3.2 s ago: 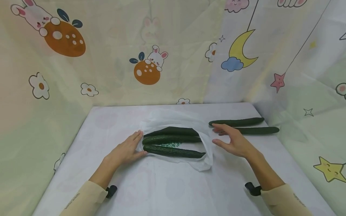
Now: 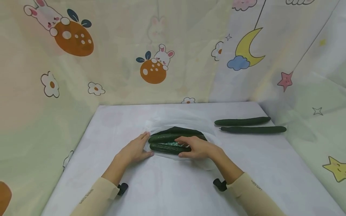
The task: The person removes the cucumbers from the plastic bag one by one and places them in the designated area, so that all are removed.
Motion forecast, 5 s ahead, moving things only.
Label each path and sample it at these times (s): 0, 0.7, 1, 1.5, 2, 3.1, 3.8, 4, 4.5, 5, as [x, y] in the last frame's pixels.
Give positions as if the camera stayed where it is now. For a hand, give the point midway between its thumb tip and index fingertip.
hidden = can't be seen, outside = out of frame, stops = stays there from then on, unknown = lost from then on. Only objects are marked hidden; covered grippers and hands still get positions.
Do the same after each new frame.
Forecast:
green cucumber: [179, 150] [179, 150] [179, 150] [180, 150] [180, 150] [178, 155] [175, 151] [174, 148] [176, 141] [184, 133]
left hand: [152, 144] [152, 144] [152, 143] [148, 142] [147, 149] stops
right hand: [178, 149] [180, 150] [181, 150] [180, 150] [181, 150] [182, 155] [181, 153] [182, 150] [185, 143] [194, 137]

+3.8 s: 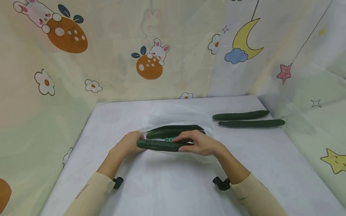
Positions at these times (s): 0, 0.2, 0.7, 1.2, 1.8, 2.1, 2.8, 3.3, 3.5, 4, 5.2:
green cucumber: [171, 146] [170, 143] [172, 137] [182, 129] [206, 119] [219, 119] [235, 120] [241, 123] [243, 124] [250, 128] [253, 128]
right hand: [177, 148] [177, 145] [180, 138] [189, 132] [212, 123] [226, 124] [242, 125] [248, 127] [251, 129] [258, 133] [255, 132]

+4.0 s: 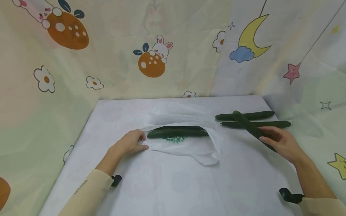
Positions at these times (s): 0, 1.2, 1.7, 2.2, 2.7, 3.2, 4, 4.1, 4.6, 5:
right hand: [263, 135] [260, 133] [257, 130] [250, 125] [240, 125] [236, 124] [224, 121] [222, 120] [215, 121] [208, 121]

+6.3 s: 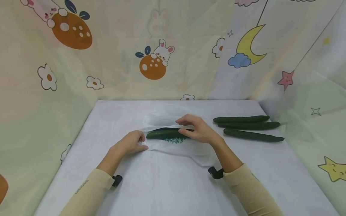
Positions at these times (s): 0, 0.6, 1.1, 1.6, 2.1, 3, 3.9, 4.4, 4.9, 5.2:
green cucumber: [176, 133] [176, 134] [177, 134] [176, 134] [176, 135] [176, 139] [173, 142] [173, 140] [171, 143] [173, 147]
right hand: [179, 128] [169, 135] [172, 135] [172, 134] [170, 136] [169, 139] [166, 143] [168, 141] [166, 145] [166, 148]

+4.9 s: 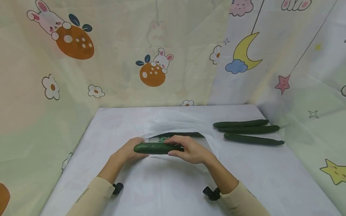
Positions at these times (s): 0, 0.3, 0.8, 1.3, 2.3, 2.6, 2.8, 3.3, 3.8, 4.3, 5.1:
green cucumber: [172, 149] [174, 153] [183, 152] [194, 151] [218, 149] [224, 151] [226, 150] [236, 150] [248, 151] [253, 151] [259, 148]
right hand: [167, 151] [167, 153] [177, 153] [189, 149] [213, 147] [220, 147] [223, 147] [232, 145] [243, 146] [249, 147] [256, 147]

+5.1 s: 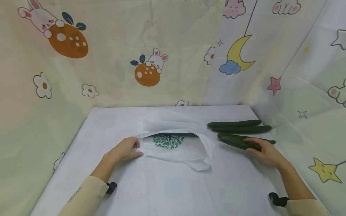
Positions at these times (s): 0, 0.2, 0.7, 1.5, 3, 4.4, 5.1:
right hand: [248, 146] [247, 146] [245, 147] [244, 143] [226, 137] [206, 134] [192, 133]

